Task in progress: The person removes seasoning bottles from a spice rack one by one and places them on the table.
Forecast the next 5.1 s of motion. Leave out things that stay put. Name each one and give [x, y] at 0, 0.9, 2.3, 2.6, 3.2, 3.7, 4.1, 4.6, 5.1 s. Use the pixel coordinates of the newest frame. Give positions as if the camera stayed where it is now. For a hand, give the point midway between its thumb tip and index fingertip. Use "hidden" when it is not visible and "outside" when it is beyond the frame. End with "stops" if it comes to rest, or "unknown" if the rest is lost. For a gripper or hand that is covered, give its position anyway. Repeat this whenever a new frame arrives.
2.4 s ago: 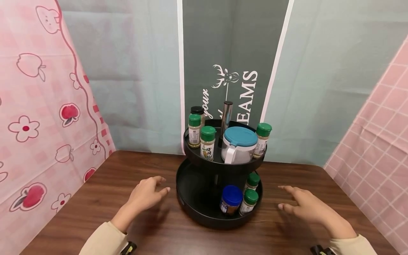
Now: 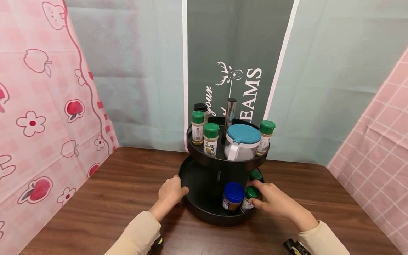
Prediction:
green-capped seasoning bottle with white label: [250, 199] [254, 192] [275, 183] [282, 182] [284, 189] [283, 196] [279, 198] stops
right hand: [252, 196] [258, 187] [280, 176] [287, 175] [288, 183] [287, 191] [283, 192] stops

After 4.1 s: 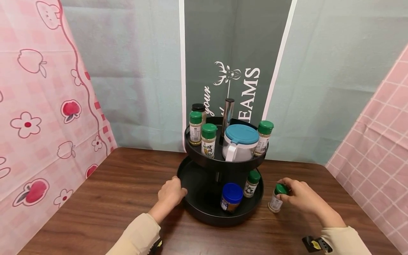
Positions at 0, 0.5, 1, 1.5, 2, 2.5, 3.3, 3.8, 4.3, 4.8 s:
right hand: [282, 192] [282, 192] [282, 191] [281, 192] [277, 188] [273, 184] [265, 179] [259, 180] stops

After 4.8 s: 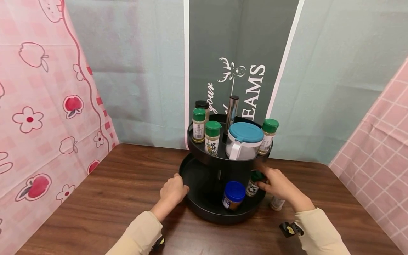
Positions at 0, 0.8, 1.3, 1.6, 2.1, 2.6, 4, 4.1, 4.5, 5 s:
green-capped seasoning bottle with black lettering: [254, 183] [257, 181] [258, 182] [263, 179] [270, 176] [277, 176] [299, 191] [299, 193] stops
right hand: [261, 178] [265, 177] [265, 177] [269, 175] [275, 170] [283, 168] [304, 185] [304, 186] stops

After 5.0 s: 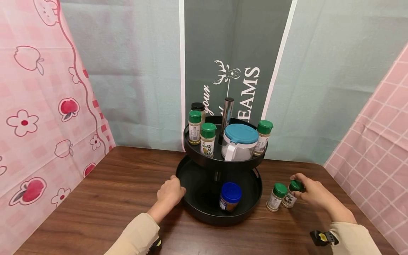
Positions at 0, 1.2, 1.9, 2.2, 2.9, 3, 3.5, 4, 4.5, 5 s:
right hand: [297, 188] [291, 187] [284, 187] [278, 187] [259, 193] [256, 194] [243, 193] [233, 195] [228, 197] [229, 198]

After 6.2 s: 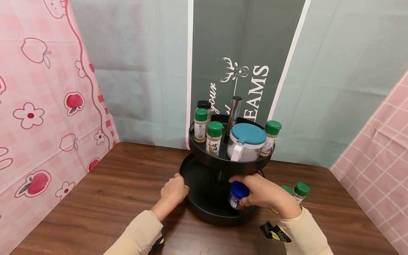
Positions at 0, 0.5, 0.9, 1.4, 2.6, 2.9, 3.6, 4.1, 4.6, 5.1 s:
blue-lidded jar: [239, 196] [246, 195] [256, 197] [270, 203] [292, 214] [294, 215] [304, 219] stops
right hand: [239, 195] [246, 194] [257, 197] [270, 203] [295, 215] [297, 215] [309, 218] stops

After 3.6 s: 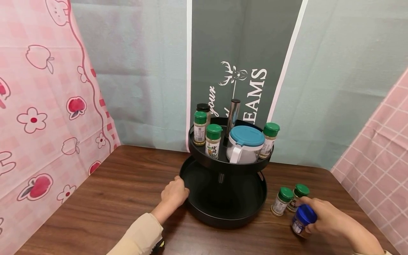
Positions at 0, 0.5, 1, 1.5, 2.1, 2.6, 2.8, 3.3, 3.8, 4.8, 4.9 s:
right hand: [309, 220] [310, 222] [310, 222] [309, 221] [306, 204] [301, 186] [299, 181] [295, 163] [288, 142] [270, 132] [270, 132]

